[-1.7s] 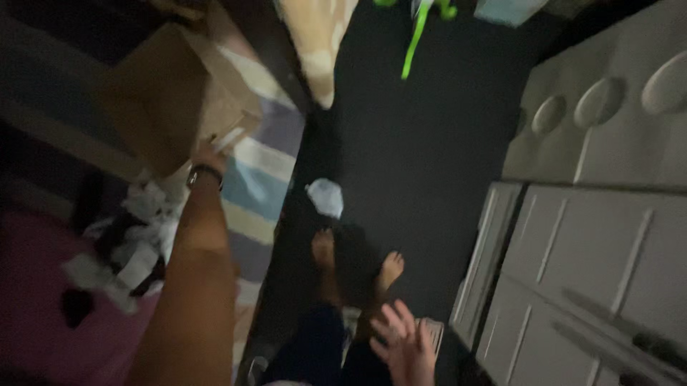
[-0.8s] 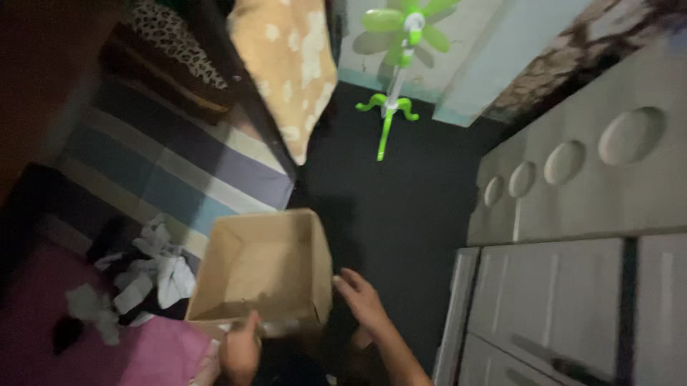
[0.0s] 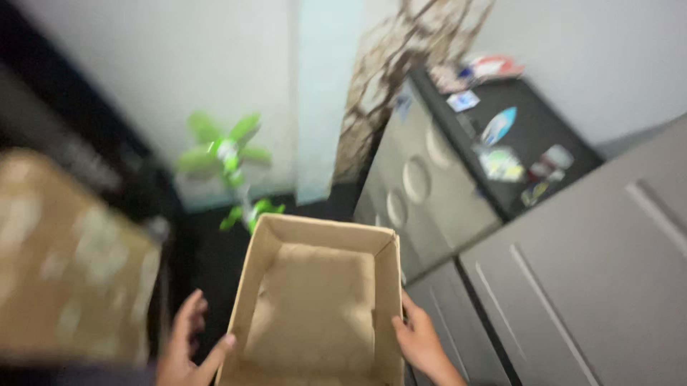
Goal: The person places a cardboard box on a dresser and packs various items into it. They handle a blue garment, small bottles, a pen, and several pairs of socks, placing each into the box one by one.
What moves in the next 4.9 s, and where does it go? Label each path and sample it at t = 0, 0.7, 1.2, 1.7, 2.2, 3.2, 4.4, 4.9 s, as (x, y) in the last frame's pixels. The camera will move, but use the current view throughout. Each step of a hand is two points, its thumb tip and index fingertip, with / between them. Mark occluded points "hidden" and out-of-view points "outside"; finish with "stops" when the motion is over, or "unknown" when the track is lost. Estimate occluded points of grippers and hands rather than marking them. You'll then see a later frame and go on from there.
open cardboard box: (317, 306) outside outside outside (646, 3) (628, 29) outside hidden
left hand: (232, 341)/(205, 300) outside outside outside outside (591, 5)/outside (527, 3)/outside (440, 128)/(435, 162)
right hand: (395, 315)/(393, 286) (557, 1)/outside outside outside outside outside (542, 66)/(548, 69) (353, 150)/(377, 174)

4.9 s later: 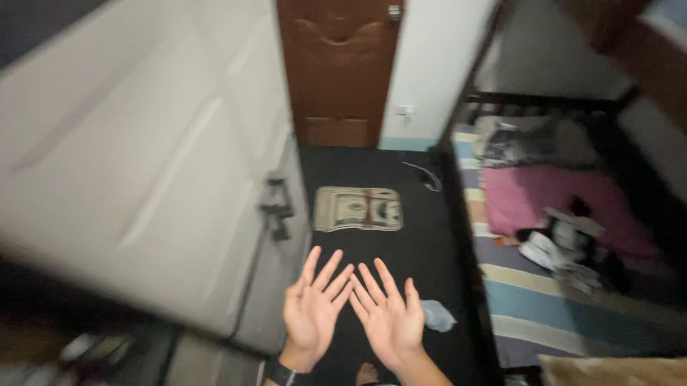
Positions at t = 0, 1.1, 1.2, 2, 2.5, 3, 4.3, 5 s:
navy garment in plastic bag: (521, 145) (521, 145) (521, 145) (499, 117) (489, 135) (421, 139) (427, 158) (455, 173)
left hand: (300, 276)/(317, 246) (406, 101)/(412, 110) (404, 81)/(407, 90) (376, 68)/(375, 88) (396, 73)/(393, 88) (445, 99)/(440, 118) (463, 105)/(462, 118) (484, 109)/(502, 132)
right hand: (410, 277)/(376, 259) (490, 143)/(467, 141) (489, 125)/(468, 124) (493, 93)/(495, 99) (501, 106)/(504, 111) (444, 105)/(441, 108) (443, 129)/(446, 134) (466, 128)/(476, 136)

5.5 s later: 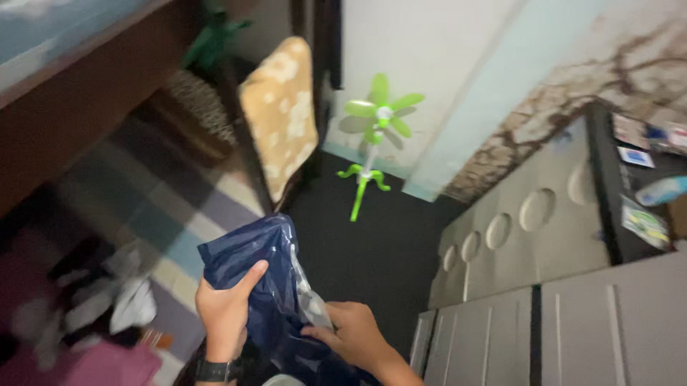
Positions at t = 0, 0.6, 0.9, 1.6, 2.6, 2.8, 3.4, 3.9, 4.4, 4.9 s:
open cardboard box: (678, 209) (678, 209) (678, 209) (678, 209) outside outside outside stops
navy garment in plastic bag: (277, 300) (437, 199) (490, 151) outside outside outside outside outside outside outside
left hand: (262, 261)/(242, 244) (446, 184)/(446, 153) (495, 145)/(493, 135) outside outside outside outside outside outside outside
right hand: (304, 331)/(311, 314) (457, 223)/(442, 232) (506, 170)/(507, 169) outside outside outside outside outside outside outside

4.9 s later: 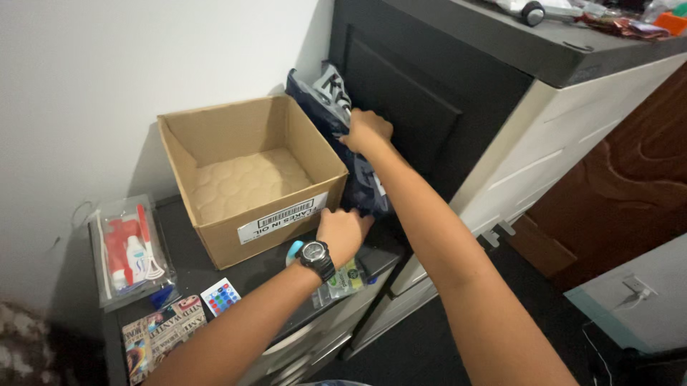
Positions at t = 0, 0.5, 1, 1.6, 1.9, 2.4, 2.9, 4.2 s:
open cardboard box: (252, 179) (252, 179) (252, 179) (252, 179) (249, 185) (256, 192) (249, 196) (225, 192)
navy garment in plastic bag: (341, 139) (340, 151) (340, 153) (339, 162) (335, 161) (339, 180) (308, 191) (308, 191)
blue and white egg-shaped bottle: (294, 251) (294, 251) (294, 251) (294, 251) (294, 251) (294, 251) (294, 251) (272, 270)
red container with white cap: (333, 253) (333, 253) (333, 253) (333, 253) (333, 253) (333, 253) (333, 253) (311, 244)
left hand: (360, 226)/(366, 223) (358, 224)/(365, 227) (358, 225)/(363, 228) (211, 183)/(169, 149) (206, 207)/(167, 176) (208, 218)/(170, 182) (209, 213)/(166, 187) (288, 281)/(267, 254)
right hand: (340, 140)/(357, 123) (349, 143)/(350, 142) (345, 141)/(346, 140) (342, 147)/(345, 146) (339, 142)/(341, 143) (321, 125)/(325, 131) (330, 139)/(307, 140) (325, 254)/(323, 233)

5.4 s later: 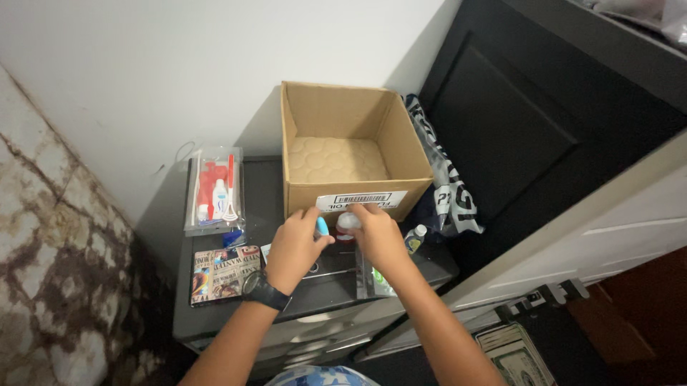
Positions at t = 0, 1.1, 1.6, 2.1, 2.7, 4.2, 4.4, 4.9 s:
blue and white egg-shaped bottle: (321, 228) (317, 216) (263, 202) stops
red container with white cap: (347, 226) (374, 210) stops
small clear bottle with white cap: (413, 239) (415, 230) (408, 222) (393, 215) (324, 200) stops
zip pouch with green and yellow label: (377, 279) (377, 279) (377, 279) (377, 279) (394, 254) outside outside outside
left hand: (334, 241)/(321, 215) (339, 226)/(312, 211) (380, 272)/(367, 256) (386, 289)/(380, 267) (374, 258)/(365, 238) (320, 369)/(317, 368) outside outside
right hand: (348, 231)/(351, 212) (400, 230)/(423, 232) (397, 219)/(414, 225) (386, 212)/(405, 213) (390, 239)/(404, 227) (370, 350)/(369, 355) (377, 380)/(374, 385) outside

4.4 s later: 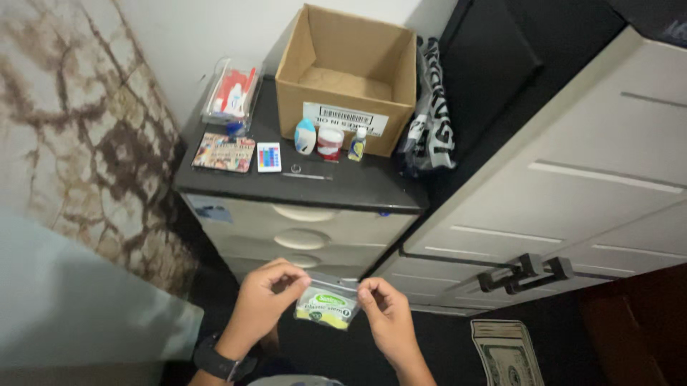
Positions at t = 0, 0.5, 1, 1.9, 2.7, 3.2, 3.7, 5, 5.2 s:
zip pouch with green and yellow label: (326, 303) (305, 345) (311, 323) (391, 225) (376, 198) stops
thin metal pen-like tool: (307, 176) (307, 176) (307, 176) (307, 176) (333, 209) (340, 194) (339, 180) stops
small metal ring: (295, 168) (295, 168) (295, 168) (295, 168) (313, 193) (326, 211) hidden (323, 193) (323, 193)
small blue plastic item: (235, 129) (235, 129) (235, 129) (235, 129) (235, 129) (235, 129) (235, 129) (287, 164) (287, 164)
left hand: (308, 283)/(308, 283) (298, 319)/(298, 316) (313, 290)/(309, 287) (312, 200)/(308, 198) (321, 198)/(316, 195) (321, 207)/(316, 202) (271, 188)/(268, 162) (268, 157)/(270, 143) (269, 153)/(269, 145)
right hand: (362, 291)/(359, 295) (333, 318)/(333, 320) (325, 291)/(324, 290) (421, 231)/(418, 236) (333, 205)/(336, 201) (348, 194)/(349, 192) (303, 191)/(309, 181) (282, 157)/(283, 140) (280, 159)/(282, 142)

